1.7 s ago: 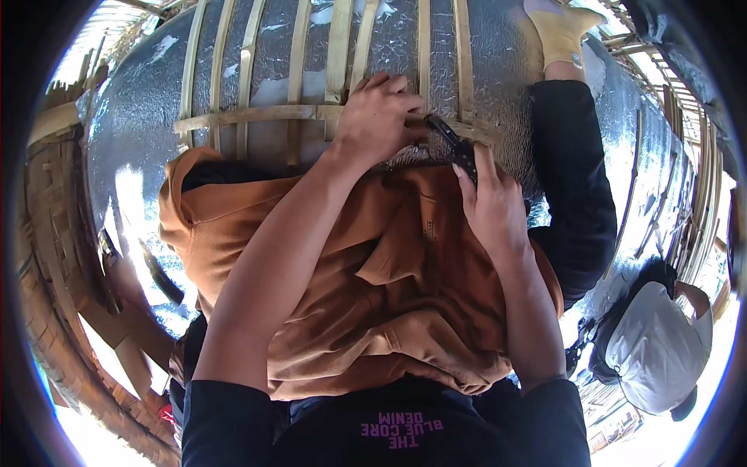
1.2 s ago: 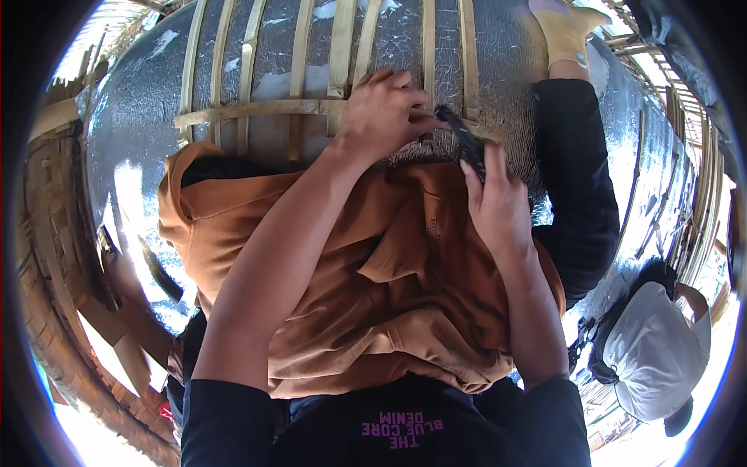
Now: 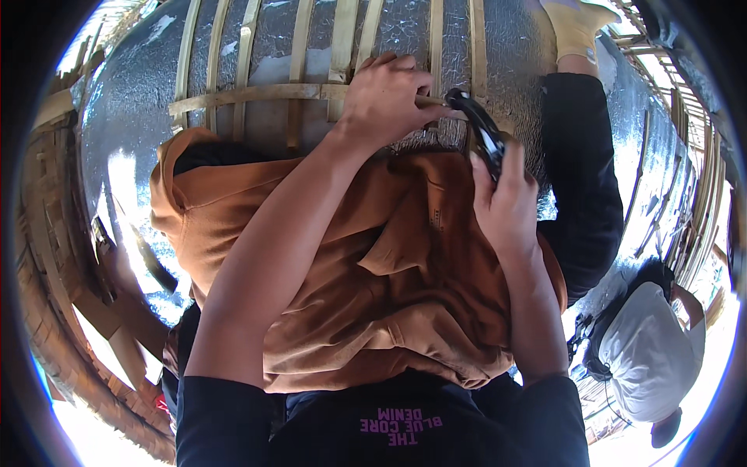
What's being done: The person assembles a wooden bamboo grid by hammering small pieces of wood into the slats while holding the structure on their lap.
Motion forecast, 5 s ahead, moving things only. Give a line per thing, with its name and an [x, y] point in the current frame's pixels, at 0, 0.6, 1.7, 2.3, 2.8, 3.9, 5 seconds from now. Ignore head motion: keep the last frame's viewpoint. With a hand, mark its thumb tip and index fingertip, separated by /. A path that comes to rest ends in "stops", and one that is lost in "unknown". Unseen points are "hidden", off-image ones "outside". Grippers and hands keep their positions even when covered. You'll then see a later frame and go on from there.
black claw hammer: [486, 133] [472, 137] [492, 143] [476, 136] [474, 136] [494, 120] [492, 145]
left hand: [433, 111]/[414, 96] [435, 110]/[418, 95] [438, 110]/[420, 94] [439, 109]/[421, 93] [436, 109]/[421, 92] [448, 115]/[419, 94] [437, 115]/[421, 97]
right hand: [470, 157]/[486, 142] [470, 161]/[487, 145] [477, 161]/[494, 141] [477, 158]/[493, 141] [477, 159]/[493, 141] [484, 144]/[496, 132] [477, 163]/[494, 141]

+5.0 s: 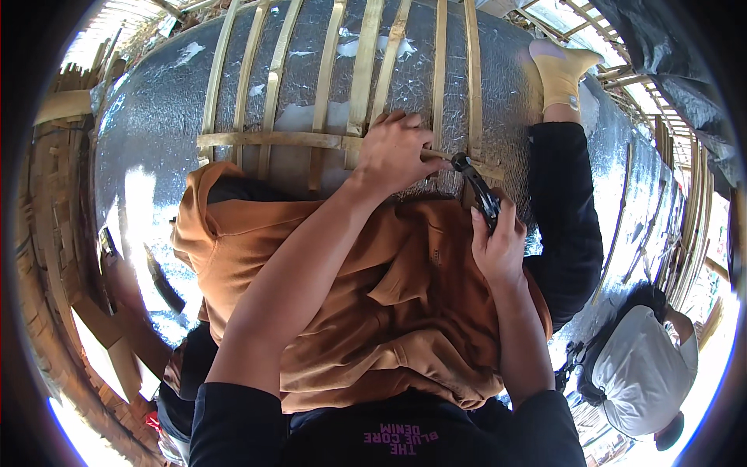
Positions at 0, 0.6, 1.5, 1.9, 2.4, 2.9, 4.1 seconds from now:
black claw hammer: [483, 191] [491, 189] [484, 198] [468, 186] [496, 198] [484, 197] [514, 160]
right hand: [471, 208]/[485, 188] [475, 205]/[491, 188] [470, 209]/[486, 191] [469, 209]/[482, 190] [472, 207]/[486, 192] [472, 208]/[486, 194] [494, 181]/[501, 184]

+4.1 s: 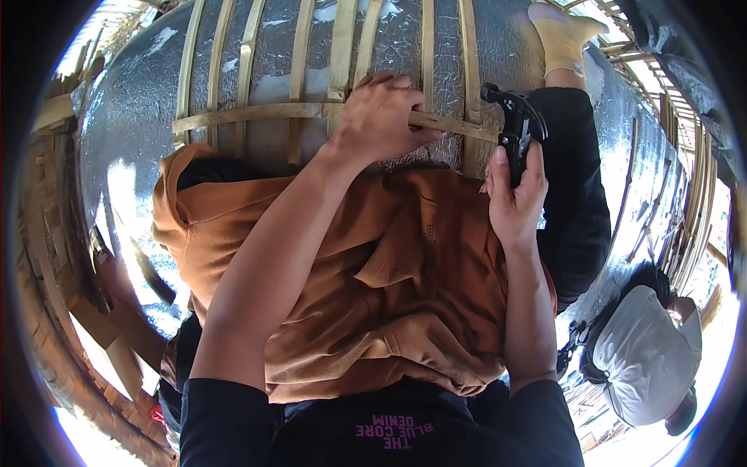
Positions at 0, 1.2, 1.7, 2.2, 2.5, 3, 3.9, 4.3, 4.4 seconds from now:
black claw hammer: [517, 126] [504, 124] [501, 125] stops
left hand: [435, 135]/[410, 113] [446, 118]/[417, 112] [444, 118]/[416, 113] [443, 117]/[418, 112] [444, 118]/[417, 111] [447, 123]/[416, 113] [447, 119]/[420, 111] [440, 131]/[415, 103] [438, 131]/[413, 101]
right hand: [495, 149]/[503, 153] [487, 146]/[494, 150] [482, 148]/[492, 153] stops

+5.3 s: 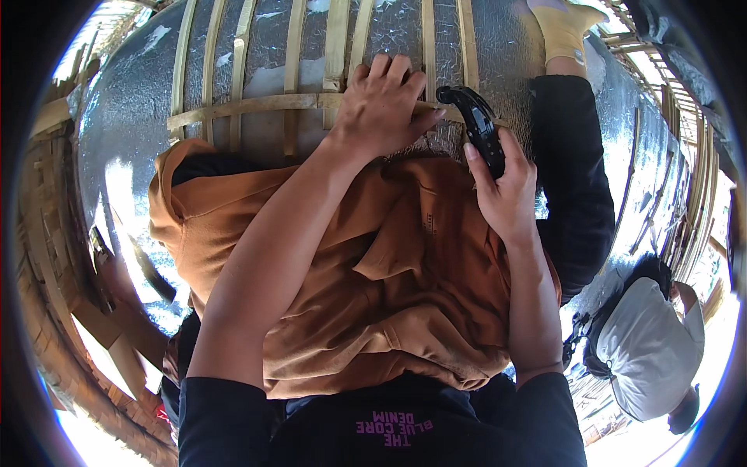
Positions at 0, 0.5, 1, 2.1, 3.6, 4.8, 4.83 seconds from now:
black claw hammer: [481, 126] [482, 128] [481, 126] [491, 123] [494, 122] [483, 141] [482, 141]
right hand: [469, 146]/[484, 144] [470, 147]/[484, 144] [470, 145]/[483, 144] [476, 145]/[488, 138] [479, 143]/[491, 139] [476, 160]/[492, 145] [474, 162]/[490, 146]

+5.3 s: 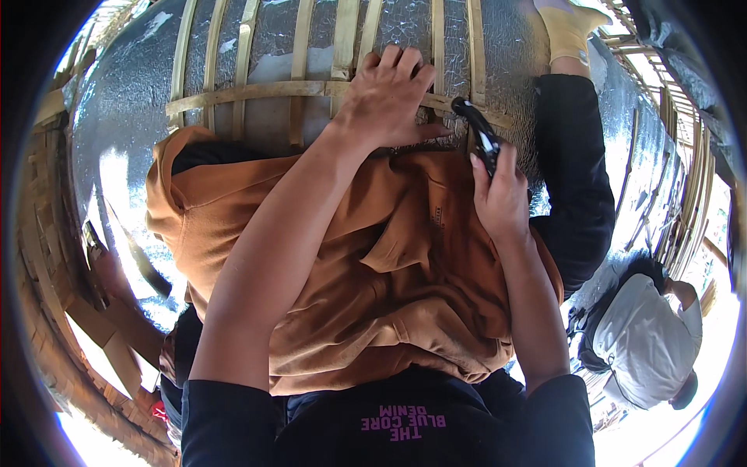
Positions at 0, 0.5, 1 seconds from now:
black claw hammer: [483, 133] [503, 123] [545, 118]
left hand: [442, 129]/[424, 75] [430, 127]/[423, 80] [397, 119]/[419, 110]
right hand: [475, 158]/[491, 144] [490, 145]/[505, 140] [526, 135]/[526, 144]

